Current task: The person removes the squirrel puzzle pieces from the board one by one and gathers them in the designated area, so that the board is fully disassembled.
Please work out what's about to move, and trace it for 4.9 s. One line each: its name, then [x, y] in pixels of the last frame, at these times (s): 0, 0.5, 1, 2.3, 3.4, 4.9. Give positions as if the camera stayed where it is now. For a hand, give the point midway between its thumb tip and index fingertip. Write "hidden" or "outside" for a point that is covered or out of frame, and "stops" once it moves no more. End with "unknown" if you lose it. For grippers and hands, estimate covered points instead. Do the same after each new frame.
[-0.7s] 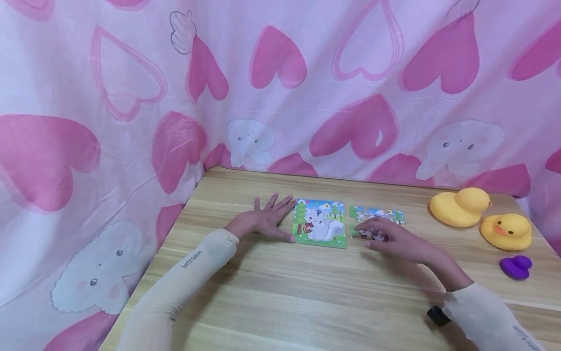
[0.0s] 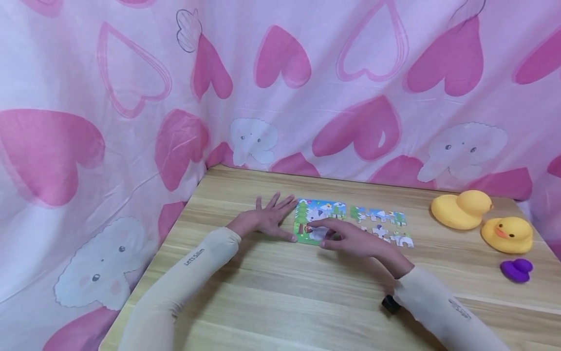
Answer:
corner puzzle piece with brown stump: [305, 231] [305, 231] [305, 231] [306, 230] [359, 253] [360, 257]
right hand: [315, 236] [305, 233] [308, 231] [311, 232] [361, 255] [328, 237]

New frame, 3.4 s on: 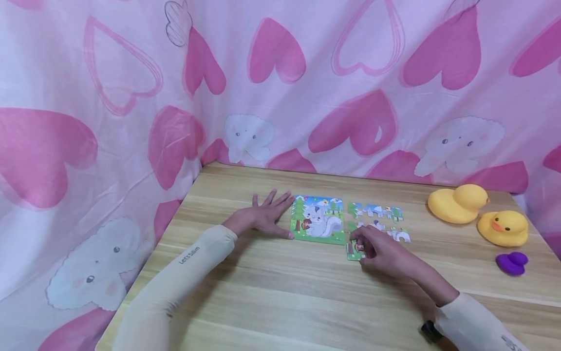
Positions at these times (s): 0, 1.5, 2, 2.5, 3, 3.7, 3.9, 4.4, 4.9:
puzzle piece with white squirrel body: [317, 230] [317, 230] [317, 230] [317, 230] [317, 230] [316, 230] [316, 229] [317, 230] [340, 239]
right hand: [358, 252] [325, 234] [317, 232] [316, 232] [316, 232] [316, 233] [316, 233] [317, 234] [341, 243]

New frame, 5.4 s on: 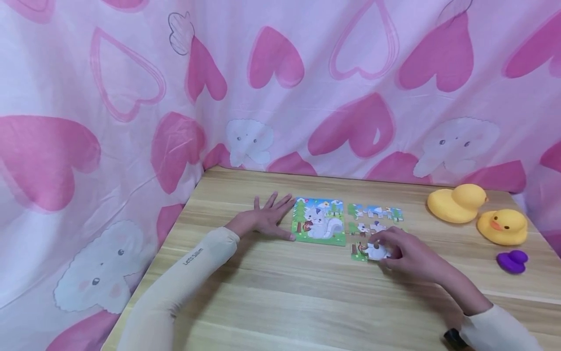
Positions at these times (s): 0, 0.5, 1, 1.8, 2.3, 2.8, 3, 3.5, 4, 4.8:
corner puzzle piece with grass and tail base: [335, 232] [335, 232] [335, 232] [335, 232] [335, 232] [335, 232] [335, 232] [335, 231] [342, 230] [399, 241]
right hand: [376, 255] [383, 258] [378, 249] [336, 234] [332, 232] [333, 231] [333, 232] [333, 233] [344, 230] [402, 241]

